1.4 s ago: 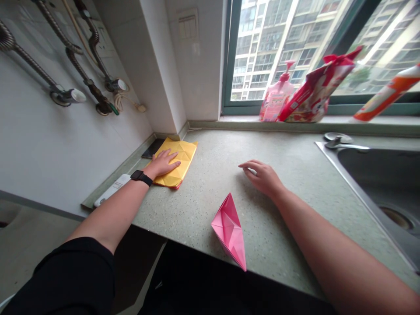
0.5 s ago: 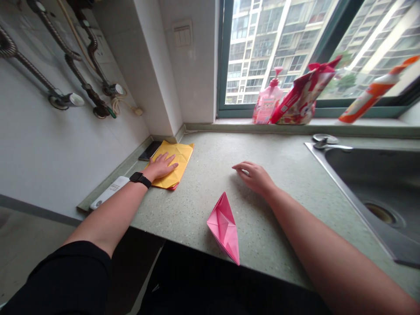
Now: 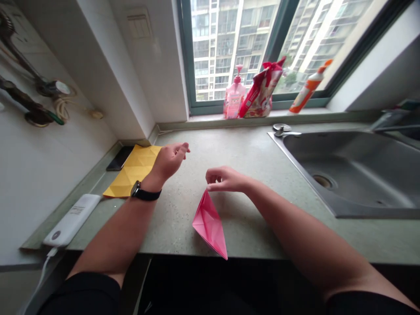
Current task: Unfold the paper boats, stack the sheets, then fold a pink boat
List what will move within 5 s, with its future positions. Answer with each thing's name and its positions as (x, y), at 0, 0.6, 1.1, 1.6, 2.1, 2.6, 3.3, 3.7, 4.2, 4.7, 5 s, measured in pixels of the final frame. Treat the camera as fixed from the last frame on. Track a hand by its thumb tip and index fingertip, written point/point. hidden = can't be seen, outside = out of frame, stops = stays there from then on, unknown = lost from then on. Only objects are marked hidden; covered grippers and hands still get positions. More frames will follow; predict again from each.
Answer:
pink paper boat: (209, 221) (208, 195) (210, 179) (215, 175) (219, 171) (209, 169) (213, 173) (213, 173) (205, 167) (211, 160) (206, 159)
pink paper boat: hidden hidden (210, 200) (213, 190) (210, 213) stops
left hand: (187, 144)/(189, 155) (209, 175)/(202, 178) (208, 174)/(203, 178) (209, 179)/(208, 164) (207, 170)/(207, 162) (207, 166)/(206, 158) (204, 166)/(208, 164) (205, 166)/(209, 163) (198, 162)/(201, 154) (198, 163)/(199, 169) (194, 160)/(195, 166)
right hand: (204, 191)/(210, 187) (205, 175)/(209, 179) (209, 165)/(216, 169) unknown

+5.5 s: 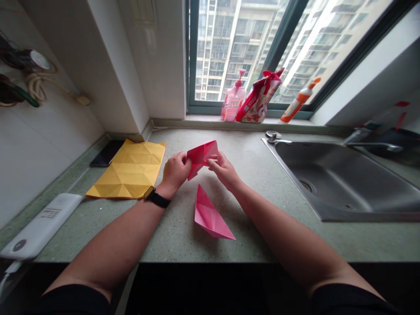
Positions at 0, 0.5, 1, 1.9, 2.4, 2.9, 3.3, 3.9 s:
pink paper boat: (201, 157) (200, 154) (197, 158) (190, 168) (198, 157) (199, 157) stops
left hand: (190, 157)/(187, 165) (187, 156)/(185, 164) (180, 155)/(180, 152) (178, 152)/(181, 150) (179, 151)/(182, 152) (166, 148)/(173, 147) (201, 173)/(208, 170) (199, 172)/(201, 173)
right hand: (204, 161)/(206, 155) (205, 155)/(205, 153) (201, 153)/(199, 157) (197, 161)/(199, 170) (208, 152)/(205, 157) (208, 152)/(203, 152) (211, 152)/(205, 155) (210, 151)/(206, 155)

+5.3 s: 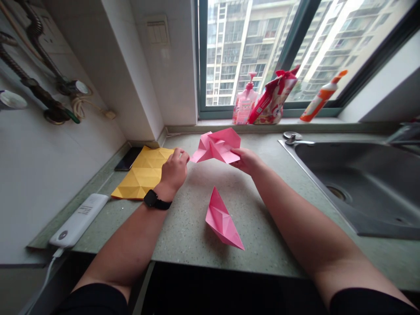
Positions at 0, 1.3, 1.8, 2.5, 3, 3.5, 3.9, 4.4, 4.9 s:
pink paper boat: (217, 147) (207, 165) (194, 162) (213, 146) (216, 168) (214, 169) stops
right hand: (228, 151)/(228, 149) (210, 161)/(207, 158) (210, 150)/(198, 158) (245, 142)/(244, 139) (242, 143)/(235, 142) (207, 181)/(203, 170) (210, 170)/(212, 157) (227, 160)/(230, 151) (201, 173)/(198, 161)

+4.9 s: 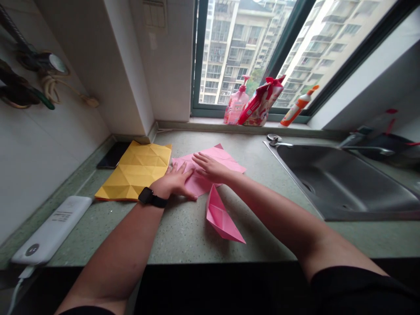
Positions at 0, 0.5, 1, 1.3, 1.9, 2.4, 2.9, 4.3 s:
pink paper boat: (207, 170) (204, 170) (207, 170) (210, 170) (204, 156) (141, 171) (147, 178) (143, 168)
left hand: (197, 203)/(193, 169) (195, 204)/(192, 170) (182, 169)/(179, 164) (181, 163)/(182, 161) (171, 143)/(165, 135) (95, 170)/(78, 168) (99, 207)/(116, 185) (128, 195)/(137, 183)
right hand: (196, 171)/(192, 159) (215, 166)/(217, 155) (224, 164)/(227, 155) (224, 164)/(227, 155) (230, 157)/(229, 152) (230, 158)/(229, 153) (230, 158)/(228, 156) (230, 158)/(226, 158)

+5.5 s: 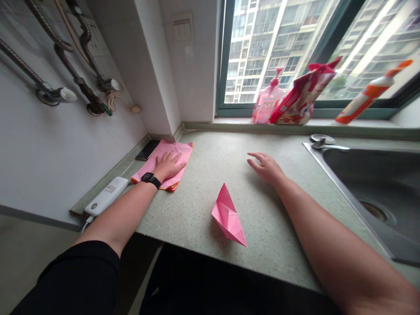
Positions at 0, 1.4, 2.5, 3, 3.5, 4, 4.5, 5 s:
pink paper boat: (227, 216) (228, 189) (225, 183) (229, 187) (229, 187) (227, 185) (225, 184) (225, 173)
left hand: (185, 164)/(181, 154) (217, 174)/(219, 178) (215, 167)/(219, 168) (217, 170)/(223, 170) (218, 170)/(224, 171) (217, 169)/(222, 169) (220, 169)/(222, 166) (217, 164)/(216, 172)
right hand: (249, 160)/(245, 156) (228, 175)/(228, 177) (226, 169)/(227, 170) (225, 170)/(227, 171) (226, 169)/(226, 170) (225, 171)/(227, 173) (232, 167)/(233, 173) (249, 156)/(241, 162)

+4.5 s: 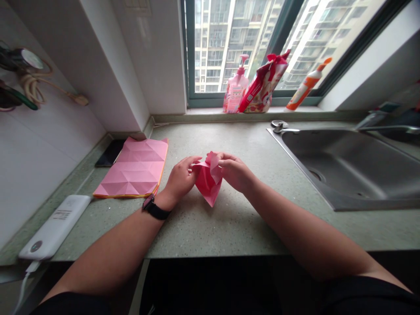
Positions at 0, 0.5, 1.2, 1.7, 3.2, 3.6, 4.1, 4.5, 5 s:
pink paper boat: (209, 179) (207, 167) (207, 161) (207, 161) (198, 160) stops
left hand: (203, 164)/(203, 160) (199, 159)/(199, 168) (196, 161)/(195, 166) (201, 161)/(197, 162) (198, 162)/(199, 166) stops
right hand: (216, 161)/(217, 167) (230, 146)/(222, 154) (208, 168)/(213, 170) (211, 158)/(210, 166) (208, 169)/(208, 167) (208, 171)/(210, 171) (205, 173)/(207, 171) (207, 175)/(204, 174) (207, 172)/(205, 169)

